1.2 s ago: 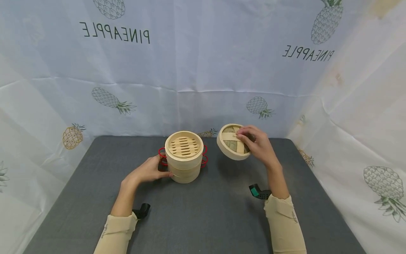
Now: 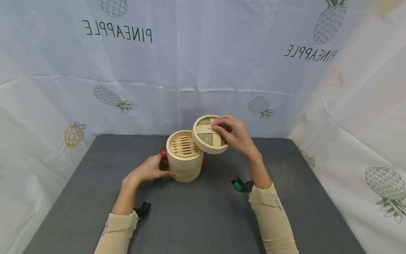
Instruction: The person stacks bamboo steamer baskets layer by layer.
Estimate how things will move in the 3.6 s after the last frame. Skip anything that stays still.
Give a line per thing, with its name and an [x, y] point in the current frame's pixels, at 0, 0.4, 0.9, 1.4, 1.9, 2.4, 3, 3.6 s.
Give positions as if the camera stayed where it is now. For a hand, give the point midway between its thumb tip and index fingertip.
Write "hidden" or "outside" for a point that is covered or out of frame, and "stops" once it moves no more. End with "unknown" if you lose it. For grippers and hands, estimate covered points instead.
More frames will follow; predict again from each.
round woven bamboo steamer lid: [211, 134] [203, 135] [194, 135] [186, 138] [184, 140] stops
right hand: [212, 129] [204, 130] [194, 130] [186, 132] stops

